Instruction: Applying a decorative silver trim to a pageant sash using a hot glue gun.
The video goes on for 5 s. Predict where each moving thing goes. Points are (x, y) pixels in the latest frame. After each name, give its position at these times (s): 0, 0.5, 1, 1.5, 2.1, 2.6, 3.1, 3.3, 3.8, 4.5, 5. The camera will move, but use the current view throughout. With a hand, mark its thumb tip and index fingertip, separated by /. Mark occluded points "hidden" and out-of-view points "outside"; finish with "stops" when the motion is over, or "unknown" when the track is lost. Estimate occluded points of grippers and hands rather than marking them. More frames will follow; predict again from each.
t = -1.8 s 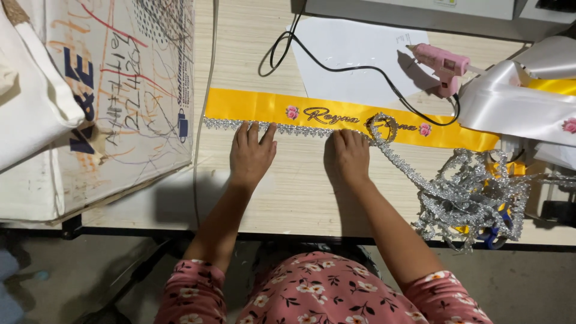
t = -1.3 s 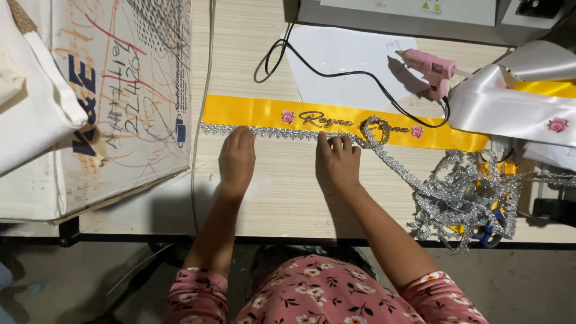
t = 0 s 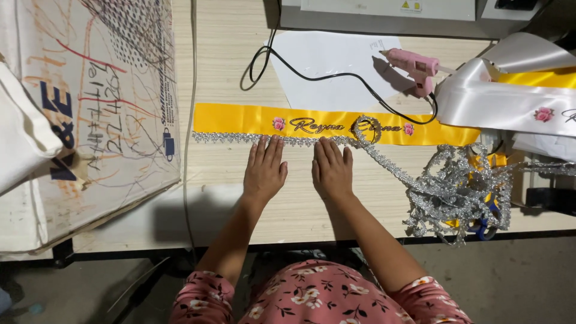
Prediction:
yellow satin sash: (347, 125) (347, 125) (342, 125) (335, 124) (338, 124) (345, 124) (307, 119) (303, 119) (307, 118) (309, 136) (300, 125)
silver decorative trim: (371, 150) (371, 152) (355, 142) (363, 153) (369, 155) (366, 153) (348, 147) (341, 146) (349, 144) (312, 165) (287, 194)
left hand: (285, 162)/(280, 141) (286, 161)/(282, 141) (287, 157)/(283, 139) (278, 147)/(275, 136) (233, 135)/(208, 131) (226, 132)/(206, 122) (173, 104)/(162, 90) (188, 120)/(176, 103) (279, 149)/(282, 134) (297, 140)/(281, 145) (294, 150)/(276, 136)
right hand: (315, 162)/(320, 142) (322, 155)/(328, 141) (352, 148)/(358, 133) (374, 160)/(380, 151) (382, 165)/(383, 162) (375, 172)/(377, 172) (358, 147)/(359, 147) (351, 146)/(351, 146) (363, 144)/(363, 143) (293, 193)/(292, 190) (307, 175)/(308, 175)

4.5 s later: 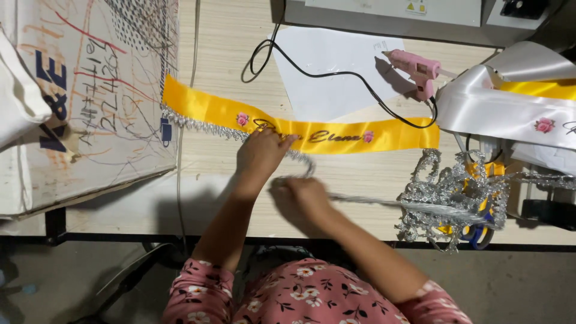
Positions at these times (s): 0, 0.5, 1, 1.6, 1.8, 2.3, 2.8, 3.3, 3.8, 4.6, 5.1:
yellow satin sash: (306, 134) (297, 123) (306, 124) (307, 127) (308, 125) (304, 122) (311, 122) (308, 121) (309, 113) (301, 107) (302, 106)
silver decorative trim: (308, 164) (281, 192) (293, 191) (294, 193) (294, 191) (293, 189) (292, 189) (292, 189) (291, 186) (288, 184) (288, 183)
pink hot glue gun: (418, 67) (418, 67) (418, 67) (411, 63) (430, 55) (396, 104) (424, 92) (347, 117) (341, 119) (312, 118) (307, 116)
left hand: (294, 138)/(278, 142) (290, 148)/(273, 132) (283, 141)/(279, 137) (283, 146)/(279, 147) (280, 143)/(281, 142) (286, 137)/(282, 138) (283, 136)/(281, 134) (276, 133)/(280, 131) (290, 127)/(283, 124) (275, 125)/(271, 121) (274, 124)/(271, 121)
right hand: (287, 191)/(286, 188) (302, 174)/(303, 174) (392, 134)/(401, 123) (412, 74)/(425, 68) (426, 71)/(437, 61) (402, 113)/(384, 108) (421, 105)/(412, 89) (352, 125)/(342, 121) (345, 126)/(342, 128) (315, 127)/(319, 130) (312, 126)/(320, 128)

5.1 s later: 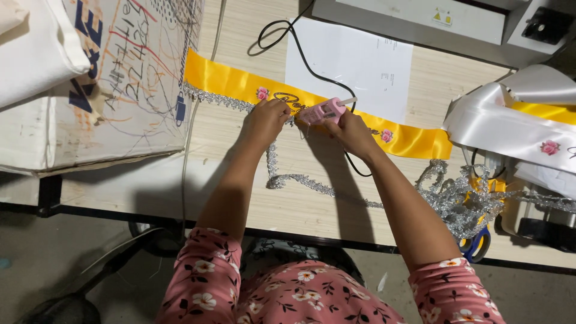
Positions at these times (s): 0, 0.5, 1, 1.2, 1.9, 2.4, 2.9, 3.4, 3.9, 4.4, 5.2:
yellow satin sash: (319, 102) (317, 101) (317, 102) (317, 101) (316, 103) (315, 103) (320, 106) (324, 109) (327, 111) (329, 112) (327, 117)
pink hot glue gun: (324, 112) (322, 111) (326, 112) (328, 112) (324, 114) (325, 115) (333, 118) (338, 123) (348, 126) (370, 125) (418, 73)
right hand: (326, 123)/(332, 126) (323, 123)/(331, 122) (327, 124)/(335, 125) (329, 124)/(333, 127) (325, 126)/(333, 132) (328, 128)/(336, 132) (332, 131)/(340, 133) (337, 136)/(346, 133) (347, 138)/(355, 136) (374, 137)/(378, 136) (419, 124)/(419, 124)

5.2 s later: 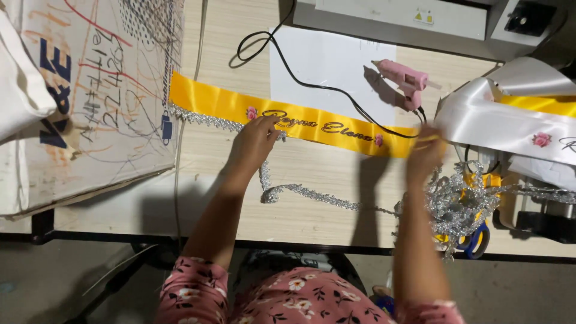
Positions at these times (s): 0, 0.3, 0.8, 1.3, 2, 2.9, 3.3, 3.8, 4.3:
silver decorative trim: (292, 188) (272, 196) (294, 196) (313, 186) (310, 186) stops
left hand: (280, 132)/(278, 118) (276, 126)/(274, 123) (270, 134)/(272, 129) (272, 150)/(276, 135) (271, 133)/(269, 133) (285, 141)/(269, 132) (285, 141)/(270, 133) (286, 141)/(271, 133) (278, 139)/(274, 137)
right hand: (414, 127)/(415, 126) (278, 151)/(274, 151) (282, 154)/(281, 157) (322, 154)/(326, 152) (329, 148)/(332, 146) (325, 147)/(334, 149) (325, 147)/(334, 150) (326, 147)/(328, 141) (325, 153)/(323, 139)

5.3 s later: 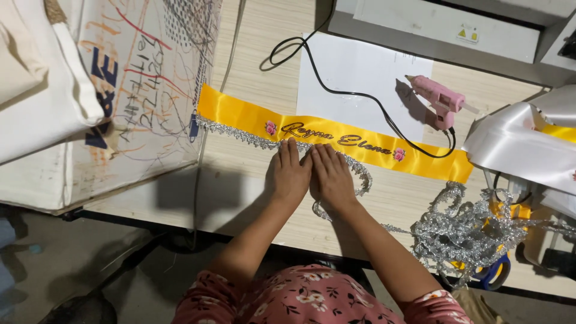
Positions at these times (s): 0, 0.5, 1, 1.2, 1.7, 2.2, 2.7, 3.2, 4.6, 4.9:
silver decorative trim: (364, 176) (361, 171) (363, 166) (365, 165) (367, 167) (369, 167) (367, 168) (365, 169) (320, 209) (321, 207)
left hand: (308, 165)/(311, 146) (233, 143)/(238, 140) (231, 125)/(233, 127) (235, 119)/(230, 118) (264, 142)/(265, 127) (272, 151)/(275, 129) (273, 151)/(273, 128) (274, 153)/(275, 133) (284, 162)/(286, 149) (284, 162)/(286, 148)
right hand: (318, 172)/(319, 148) (315, 166)/(316, 148) (319, 167)/(317, 146) (318, 168)/(311, 145) (312, 161)/(311, 141) (315, 161)/(313, 141) (315, 158)/(313, 140) (305, 153)/(300, 141) (293, 141)/(287, 133) (297, 148)/(293, 141)

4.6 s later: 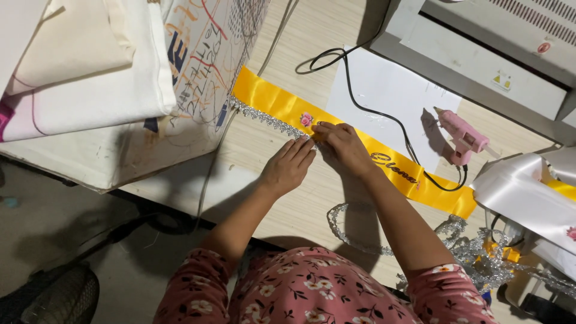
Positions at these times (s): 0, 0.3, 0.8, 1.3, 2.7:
left hand: (306, 163)/(311, 151) (306, 163)/(311, 150) (305, 163)/(310, 150) (304, 138)/(304, 132) (246, 141)/(241, 137)
right hand: (320, 145)/(318, 136) (322, 152)/(320, 145) (325, 149)/(317, 142) (352, 167)/(356, 165) (361, 168)/(369, 166)

